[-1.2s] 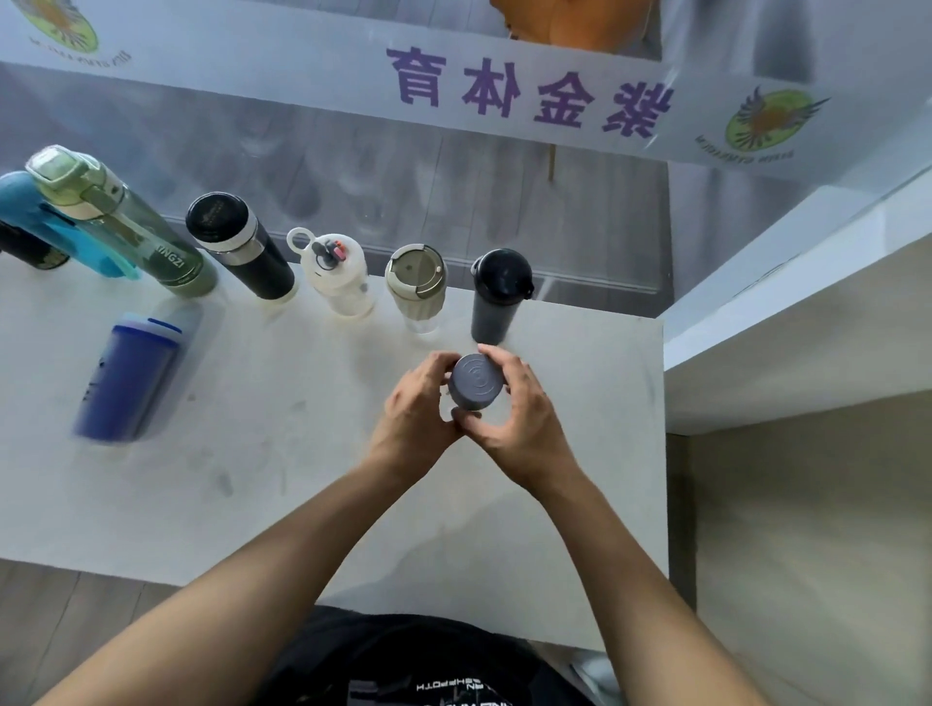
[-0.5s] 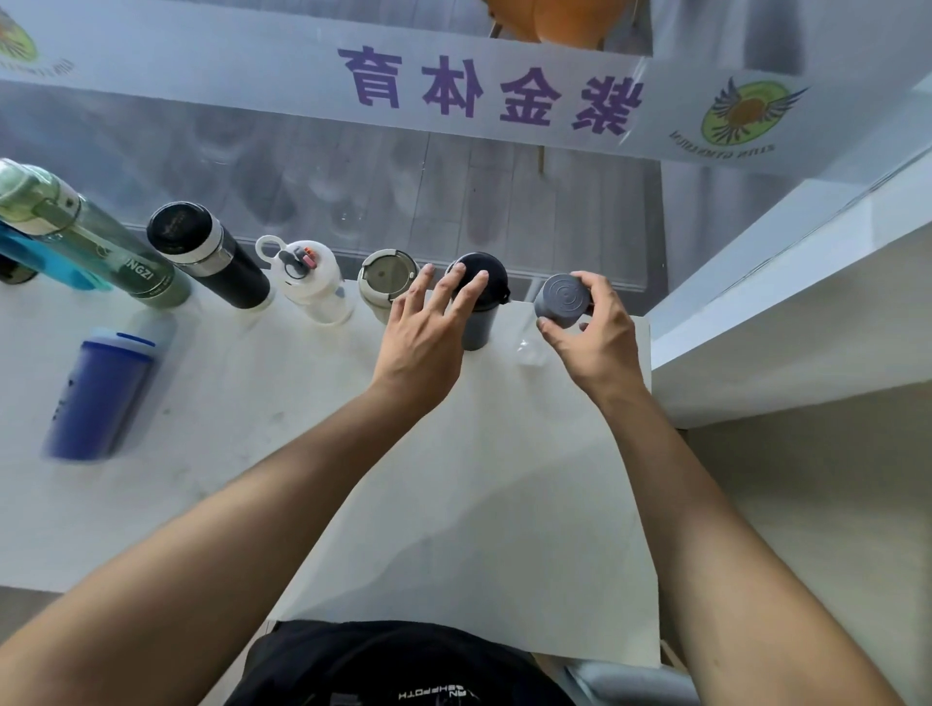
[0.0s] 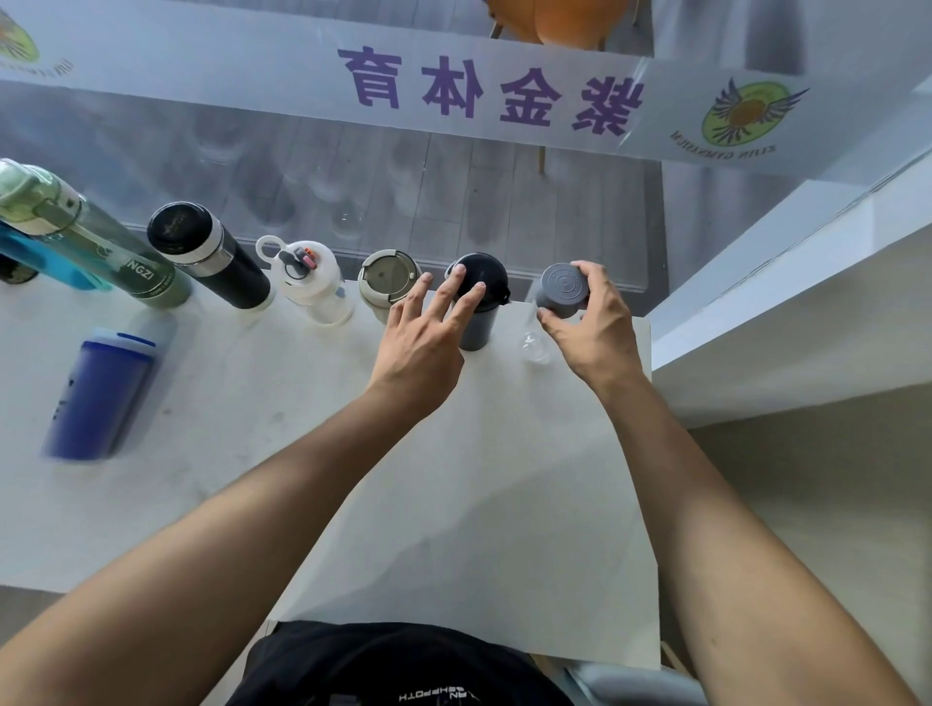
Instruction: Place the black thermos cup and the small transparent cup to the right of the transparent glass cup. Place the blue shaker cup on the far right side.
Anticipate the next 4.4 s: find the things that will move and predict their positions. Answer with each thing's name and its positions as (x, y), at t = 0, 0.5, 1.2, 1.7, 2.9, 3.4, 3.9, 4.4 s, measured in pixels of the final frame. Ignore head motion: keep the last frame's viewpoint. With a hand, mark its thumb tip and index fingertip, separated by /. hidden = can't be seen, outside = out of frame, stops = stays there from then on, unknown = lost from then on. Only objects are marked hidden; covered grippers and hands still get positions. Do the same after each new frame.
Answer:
blue shaker cup: (100, 395) (100, 395) (100, 395) (100, 395) (106, 399) (149, 426) (335, 428) (580, 408)
left hand: (442, 344)/(472, 283) (445, 343)/(473, 280) (404, 347)/(417, 301) (186, 443)/(193, 405) (87, 465)/(73, 416) (94, 496)/(100, 422) (254, 474)/(268, 413) (429, 461)/(437, 425)
right hand: (539, 312)/(572, 271) (543, 314)/(580, 272) (481, 331)/(500, 284) (251, 422)/(263, 370) (140, 422)/(172, 374) (101, 420)/(192, 374) (311, 451)/(366, 390) (547, 426)/(612, 381)

